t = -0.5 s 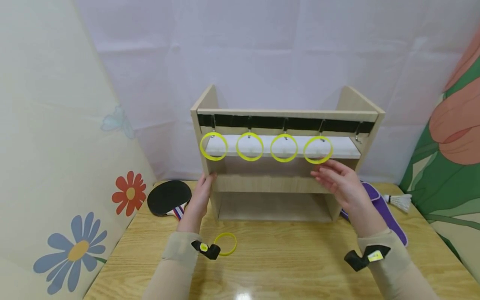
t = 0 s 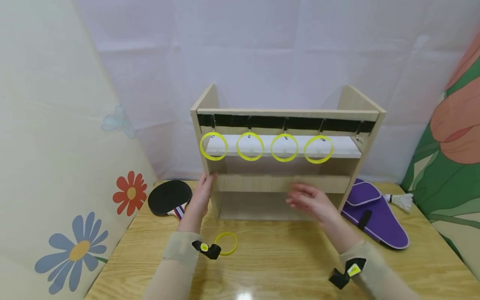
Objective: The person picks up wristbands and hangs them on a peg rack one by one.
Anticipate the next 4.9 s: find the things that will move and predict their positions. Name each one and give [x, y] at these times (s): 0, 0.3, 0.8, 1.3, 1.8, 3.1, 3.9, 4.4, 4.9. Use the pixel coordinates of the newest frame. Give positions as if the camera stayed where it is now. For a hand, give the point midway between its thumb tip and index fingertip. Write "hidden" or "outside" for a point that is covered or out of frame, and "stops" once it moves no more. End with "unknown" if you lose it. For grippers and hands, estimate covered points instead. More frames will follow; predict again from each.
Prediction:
yellow wristband: [226, 243] [226, 243] [226, 243] [226, 243] [226, 243] [229, 243] [266, 220] [285, 207] [309, 192]
right hand: [276, 190] [259, 203] [236, 220] [229, 227] [224, 233] [225, 234] [261, 216] [281, 202] [304, 189]

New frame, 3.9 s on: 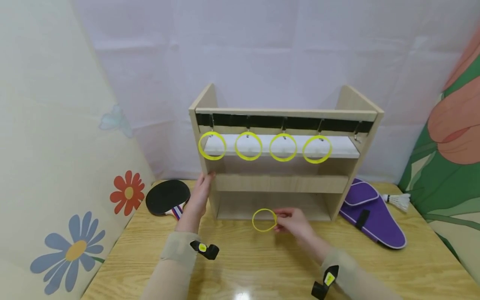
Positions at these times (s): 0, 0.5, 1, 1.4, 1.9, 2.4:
yellow wristband: [264, 220] [283, 207] [307, 192] [329, 171] [356, 149] [354, 150]
right hand: [259, 216] [279, 202] [302, 189] [324, 169] [350, 151] [349, 152]

